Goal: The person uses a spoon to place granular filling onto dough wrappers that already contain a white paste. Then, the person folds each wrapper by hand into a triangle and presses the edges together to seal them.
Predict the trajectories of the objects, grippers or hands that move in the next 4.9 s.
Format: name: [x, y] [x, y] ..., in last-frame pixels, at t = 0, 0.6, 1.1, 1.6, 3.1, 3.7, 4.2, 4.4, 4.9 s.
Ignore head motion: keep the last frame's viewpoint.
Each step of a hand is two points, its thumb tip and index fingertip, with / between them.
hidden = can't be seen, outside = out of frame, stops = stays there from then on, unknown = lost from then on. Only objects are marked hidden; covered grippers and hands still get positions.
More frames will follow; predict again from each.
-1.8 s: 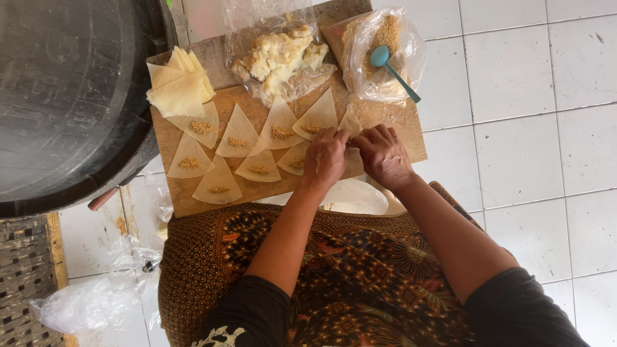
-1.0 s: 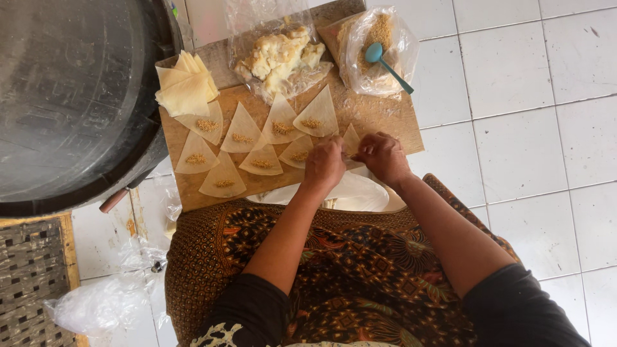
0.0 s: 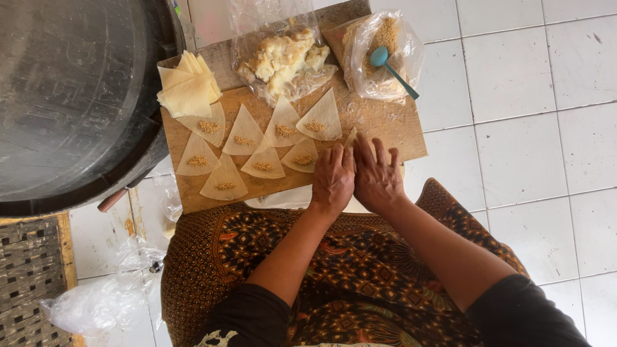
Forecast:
triangular dough wrapper with filling: [351, 141] [351, 126] [359, 109] hidden hidden hidden hidden hidden hidden
left hand: [349, 160]/[347, 148] [336, 149]/[340, 127] [335, 261]/[332, 262] [305, 227]/[296, 237] [294, 156]/[291, 152] [305, 155]/[303, 151] [313, 158]/[307, 146] [311, 158]/[307, 143] [310, 163]/[314, 157]
right hand: [358, 176]/[357, 143] [353, 141]/[361, 109] [361, 115]/[362, 106] [329, 215]/[332, 215] [331, 159]/[333, 155] [331, 159]/[329, 153] [326, 158]/[325, 148] [324, 160]/[320, 153] [322, 160]/[319, 158]

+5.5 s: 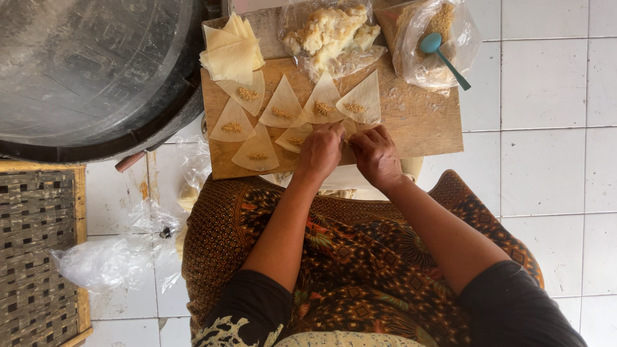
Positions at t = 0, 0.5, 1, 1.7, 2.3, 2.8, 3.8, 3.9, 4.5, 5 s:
triangular dough wrapper with filling: [347, 134] [346, 132] [343, 140] [344, 140] [344, 141] [343, 143] stops
left hand: [335, 138]/[339, 135] [330, 144]/[335, 141] [332, 149]/[335, 149] [338, 143]/[338, 144] [345, 157]/[345, 147] [343, 166]/[341, 147] [333, 148]/[337, 154] [335, 149]/[339, 151] [339, 156]/[336, 151] [338, 165]/[336, 140]
right hand: [354, 141]/[352, 140] [351, 144]/[352, 143] [350, 150]/[348, 150] [350, 143]/[352, 141] [349, 81]/[337, 57] [380, 131]/[349, 132] [379, 148]/[360, 144] [367, 153]/[352, 147] [358, 151]/[350, 142] [355, 164]/[350, 143]

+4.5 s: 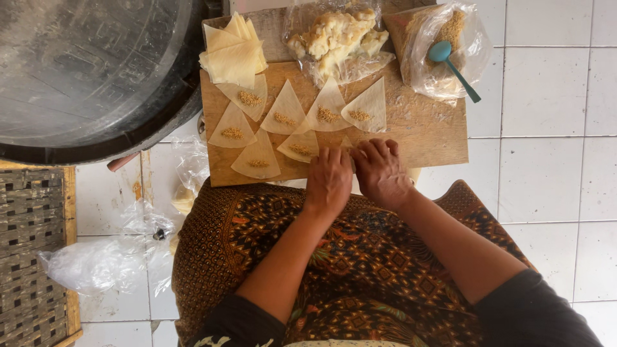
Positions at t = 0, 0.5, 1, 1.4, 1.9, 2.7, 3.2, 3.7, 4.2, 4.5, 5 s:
triangular dough wrapper with filling: [366, 110] [366, 110] [366, 110] [366, 110] [366, 110] [383, 107] [383, 106] [384, 102] [382, 102] [383, 99] [369, 134]
left hand: [342, 161]/[340, 155] [342, 170]/[340, 144] [336, 157]/[335, 128] [332, 154]/[324, 157] [341, 199]/[333, 201] [360, 117]/[358, 114] [361, 116]/[359, 111] [357, 116]/[370, 114] [360, 118]/[365, 115] [353, 114]/[361, 114] [340, 147]/[344, 146]
right hand: [362, 156]/[354, 147] [359, 169]/[355, 148] [355, 157]/[355, 140] [358, 160]/[357, 150] [382, 146]/[381, 146] [377, 132]/[383, 127] [387, 129]/[384, 117] [377, 134]/[375, 126] [380, 123]/[385, 120] [373, 116]/[373, 115] [363, 150]/[365, 152]

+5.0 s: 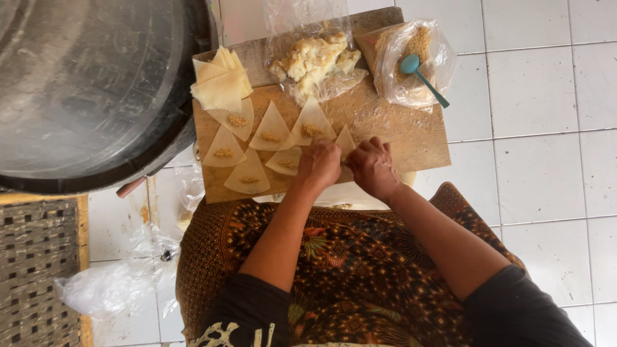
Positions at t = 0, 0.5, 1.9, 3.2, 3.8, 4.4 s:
triangular dough wrapper with filling: [345, 145] [335, 158] [329, 172] [328, 163] stops
left hand: [327, 159]/[331, 158] [328, 175]/[330, 170] [336, 186]/[331, 168] [334, 185]/[333, 165] [332, 181]/[333, 165] [325, 161]/[329, 161]
right hand: [349, 160]/[351, 163] [351, 173]/[344, 172] [367, 107]/[347, 84] [364, 159]/[335, 144] [356, 157]/[330, 143] [358, 175]/[340, 163]

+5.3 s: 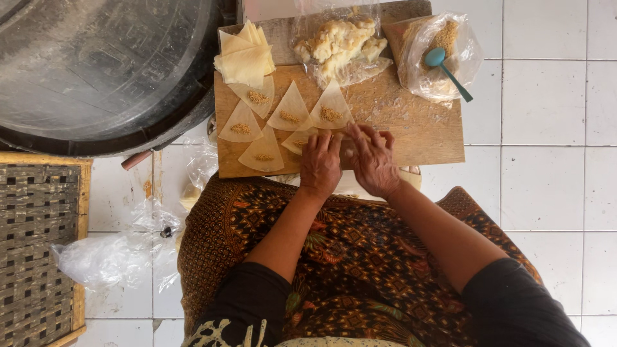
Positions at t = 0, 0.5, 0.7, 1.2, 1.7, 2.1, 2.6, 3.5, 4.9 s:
triangular dough wrapper with filling: [347, 147] [355, 150] [348, 169] hidden hidden hidden hidden hidden hidden
triangular dough wrapper with filling: [297, 143] [297, 143] [297, 143] [297, 143] [297, 143] [302, 155] [302, 162] stops
left hand: [338, 151]/[338, 133] [341, 152]/[342, 148] [334, 173]/[327, 185] [330, 236]/[321, 235] [300, 153]/[293, 150] [299, 154]/[291, 145] [299, 158]/[297, 154] [299, 158]/[299, 154] [315, 152]/[313, 150]
right hand: [348, 150]/[351, 120] [354, 154]/[354, 130] [363, 171]/[362, 149] [360, 170]/[354, 158] [339, 176]/[336, 160] [337, 160]/[332, 155] [346, 146]/[324, 135] [350, 154]/[318, 140] [334, 166]/[334, 160]

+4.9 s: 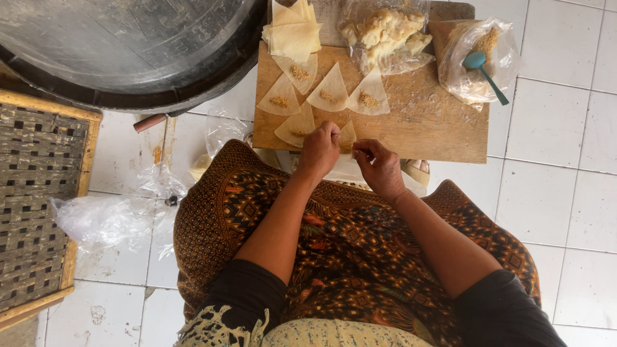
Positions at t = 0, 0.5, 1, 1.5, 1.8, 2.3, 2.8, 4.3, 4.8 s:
triangular dough wrapper with filling: [347, 140] [345, 136] [346, 135] [351, 134] [352, 132] [350, 132] [354, 133] [365, 130] hidden
left hand: [338, 136]/[336, 133] [333, 144]/[337, 129] [332, 148]/[337, 147] [334, 142]/[339, 140] [333, 146]/[336, 144] [337, 145]/[339, 144] [334, 145]/[337, 143] [343, 141]/[342, 136] [350, 116]/[345, 111]
right hand: [357, 152]/[357, 146] [350, 163]/[348, 150] [350, 150]/[350, 148] [350, 144]/[350, 142] [352, 149]/[351, 146] [354, 142]/[348, 141] [354, 144]/[360, 145] [356, 149]/[360, 140] [391, 152]/[393, 162]

